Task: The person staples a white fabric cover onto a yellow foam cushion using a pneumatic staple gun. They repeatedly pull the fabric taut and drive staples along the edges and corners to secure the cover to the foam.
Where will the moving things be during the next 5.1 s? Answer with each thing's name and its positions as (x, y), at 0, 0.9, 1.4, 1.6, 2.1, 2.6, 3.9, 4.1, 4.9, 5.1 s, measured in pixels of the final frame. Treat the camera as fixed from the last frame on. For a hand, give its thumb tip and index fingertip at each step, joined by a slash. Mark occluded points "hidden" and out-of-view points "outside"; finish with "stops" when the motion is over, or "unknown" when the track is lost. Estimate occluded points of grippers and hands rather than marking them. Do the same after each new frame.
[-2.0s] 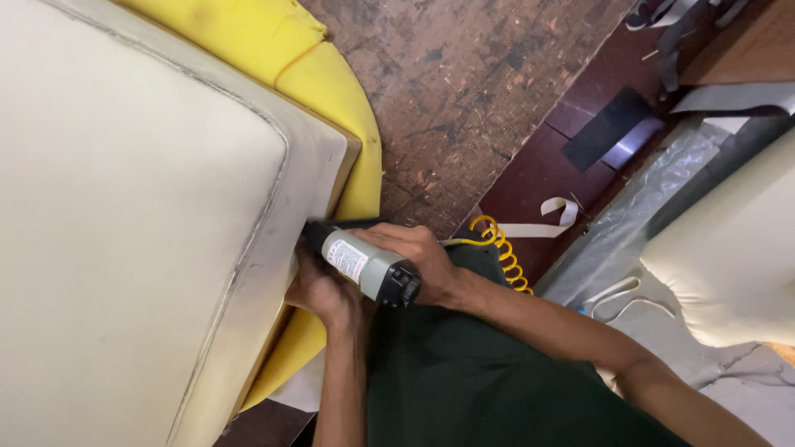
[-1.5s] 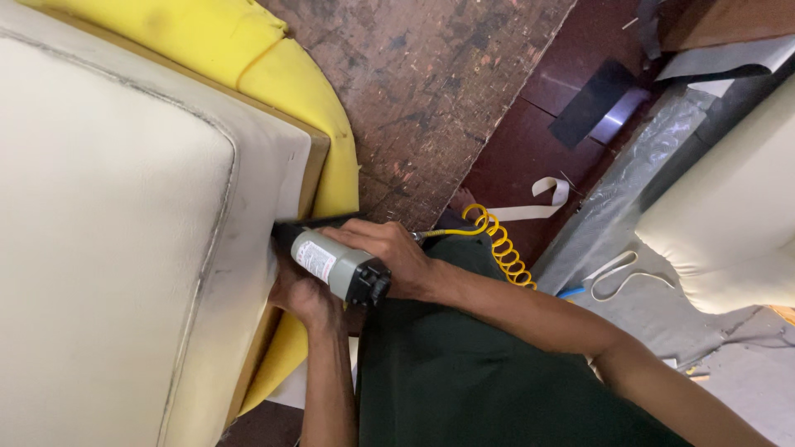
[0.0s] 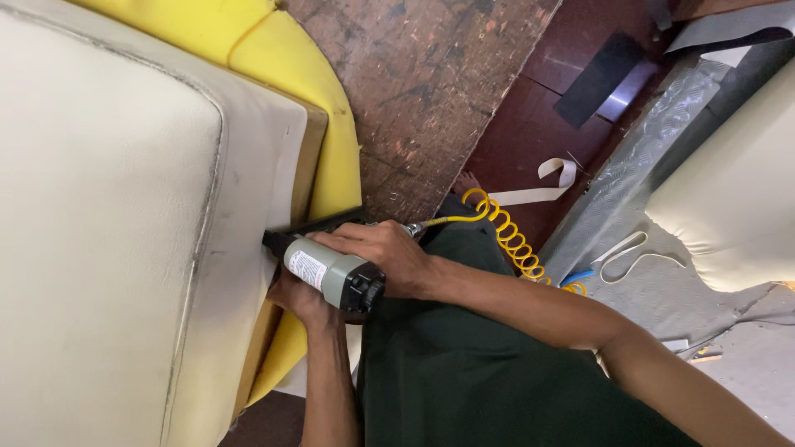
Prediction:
pneumatic staple gun: (325, 267) (334, 268) (328, 272) (326, 269) (332, 297) (324, 300) (380, 279) (403, 258) (359, 305) (346, 309)
cushion with white cover: (124, 230) (110, 232) (123, 228) (124, 231) (134, 261) (131, 263) (118, 265) (111, 266) (111, 294) (115, 292)
left hand: (298, 246)/(297, 244) (281, 240)/(278, 237) (303, 250)/(302, 245) (292, 247)/(288, 238) (270, 273)/(267, 264) (270, 275)/(265, 264) (278, 258)/(287, 248) (264, 232)/(269, 223) (273, 308)/(267, 286) (278, 292)/(277, 273)
right hand: (338, 280)/(312, 233) (344, 286)/(321, 234) (338, 282)/(310, 232) (340, 289)/(314, 232) (344, 304)/(316, 262) (333, 305)/(309, 263) (383, 292)/(369, 244) (402, 265)/(390, 228) (365, 314)/(342, 294) (349, 319)/(336, 295)

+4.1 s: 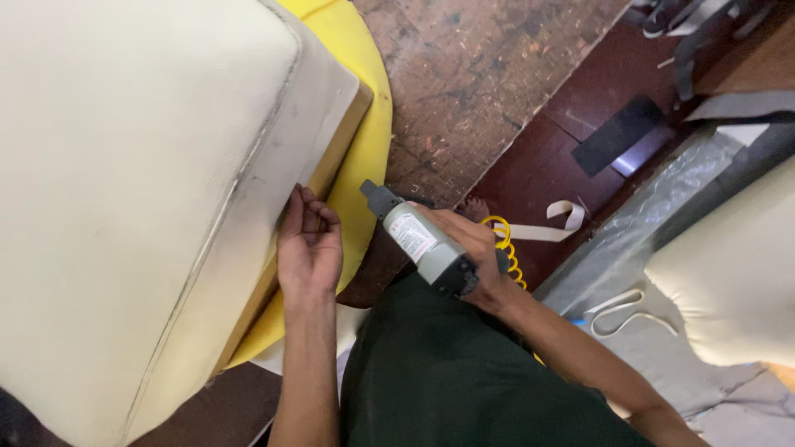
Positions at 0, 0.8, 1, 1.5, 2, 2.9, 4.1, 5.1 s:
pneumatic staple gun: (420, 240) (366, 281) (352, 283) (336, 288) (320, 286) (315, 285) (303, 314) (301, 332)
cushion with white cover: (143, 192) (131, 224) (135, 224) (116, 199) (119, 197) (119, 191) (131, 210) (133, 224)
left hand: (290, 196)/(295, 189) (280, 272)/(278, 252) (288, 259)/(289, 242) (279, 254)/(280, 236) (269, 257)/(266, 241) (274, 259)/(276, 243) (266, 285)/(270, 269) (258, 299)/(261, 287)
right hand: (417, 247)/(413, 208) (370, 292)/(353, 266) (353, 294)/(345, 268) (340, 299)/(330, 260) (325, 299)/(314, 261) (321, 299)/(308, 255) (306, 325)/(293, 283) (306, 342)/(291, 300)

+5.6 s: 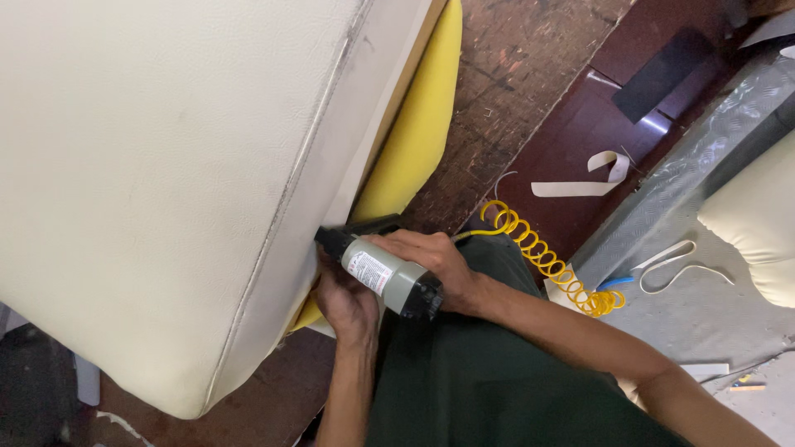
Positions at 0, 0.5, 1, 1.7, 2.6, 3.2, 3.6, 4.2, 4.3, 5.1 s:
pneumatic staple gun: (379, 271) (381, 274) (374, 297) (368, 294) (357, 317) (351, 338) (348, 338) (340, 357) (340, 356) (334, 366)
cushion with white cover: (186, 168) (180, 167) (184, 187) (191, 189) (193, 198) (186, 206) (196, 208) (183, 207) (186, 205) (190, 232)
left hand: (322, 253)/(329, 236) (320, 251)/(323, 235) (321, 263)/(320, 248) (321, 263)/(322, 246) (324, 276)/(317, 260) (324, 290)/(322, 280) (324, 288)/(324, 278) (315, 295)/(328, 287) (315, 296)/(328, 286) (307, 307)/(318, 292)
right hand: (383, 285)/(365, 235) (388, 287)/(371, 237) (382, 300)/(366, 257) (374, 298)/(362, 257) (366, 311)/(352, 274) (362, 333)/(348, 299) (356, 333)/(343, 298) (352, 354)/(337, 316) (349, 350)/(335, 315) (345, 365)/(328, 327)

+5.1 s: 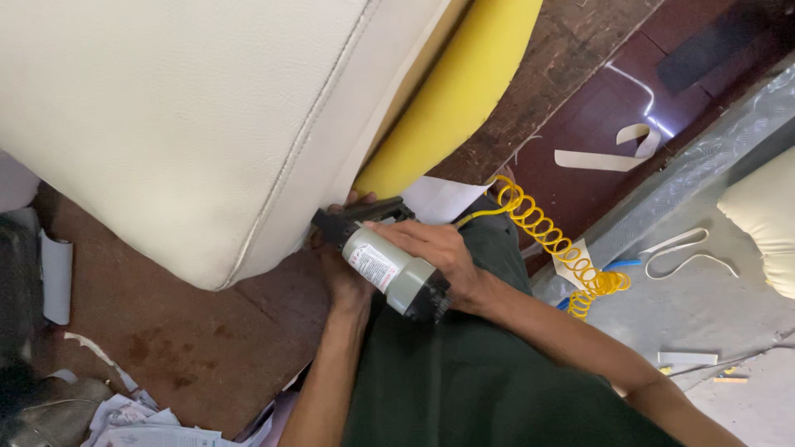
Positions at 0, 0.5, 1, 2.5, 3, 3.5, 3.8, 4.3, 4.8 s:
pneumatic staple gun: (383, 263) (379, 268) (369, 279) outside outside stops
cushion with white cover: (205, 99) (202, 101) (211, 112) outside outside outside outside outside outside
yellow foam sheet: (462, 97) (462, 97) (462, 97) (452, 116) (424, 96) (455, 103) outside outside outside
left hand: (332, 219)/(346, 203) (331, 216)/(344, 208) (336, 213)/(349, 202) outside (162, 181)/(151, 213) (171, 233)/(208, 204) (125, 196)/(154, 207) outside/(8, 157) unknown
right hand: (384, 274)/(372, 223) (378, 276)/(367, 226) (369, 284)/(355, 236) outside unknown

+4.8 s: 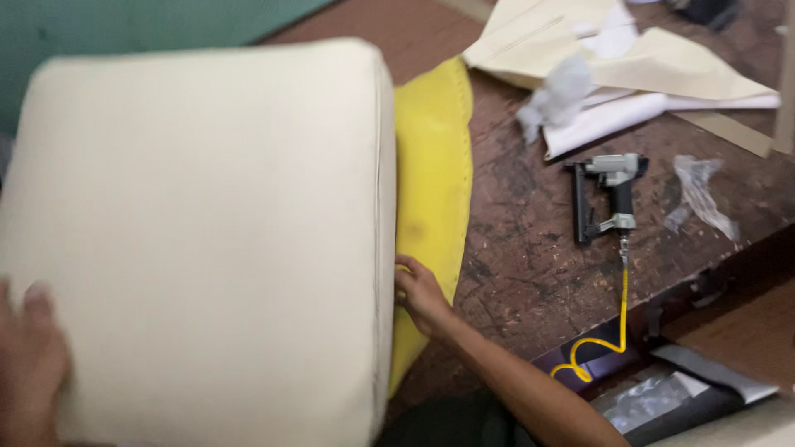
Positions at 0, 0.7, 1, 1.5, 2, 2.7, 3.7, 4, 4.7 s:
cushion with white cover: (205, 242) (245, 271) (231, 269) (220, 252) (214, 227) (235, 192) (242, 197) (259, 184) (280, 158)
yellow foam sheet: (431, 199) (430, 178) stops
right hand: (392, 268)/(387, 256) (381, 263)/(376, 271) (389, 234)/(374, 240) (384, 113)/(374, 126) (381, 103)/(370, 118) (378, 111)/(375, 123) (381, 137)/(384, 132) (378, 170)/(379, 162) (382, 172)/(377, 166)

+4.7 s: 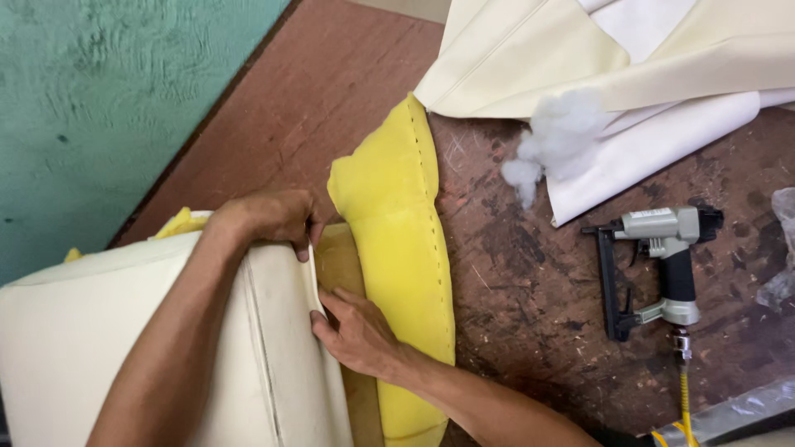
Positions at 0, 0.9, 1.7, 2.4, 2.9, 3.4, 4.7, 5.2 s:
pneumatic staple gun: (656, 251) (656, 251) (651, 243) (658, 244) (660, 257) (663, 235) hidden hidden
cushion with white cover: (174, 372) (194, 369) (185, 406) (206, 408) (253, 381) outside (220, 325) (209, 333)
yellow foam sheet: (400, 261) (400, 261) (401, 281) (443, 318) (442, 319) (392, 429) outside (379, 424)
left hand: (303, 256)/(310, 246) (303, 268)/(308, 257) (322, 250)/(323, 244) (369, 295)/(377, 270) (359, 297)/(368, 273) (323, 423)/(288, 386) outside outside/(181, 443)
right hand: (314, 315)/(314, 297) (313, 313)/(316, 303) (592, 282)/(635, 241) (606, 276)/(674, 233) (631, 287)/(674, 244) (658, 256)/(702, 230) (379, 150)/(371, 148) (390, 219)/(381, 201)

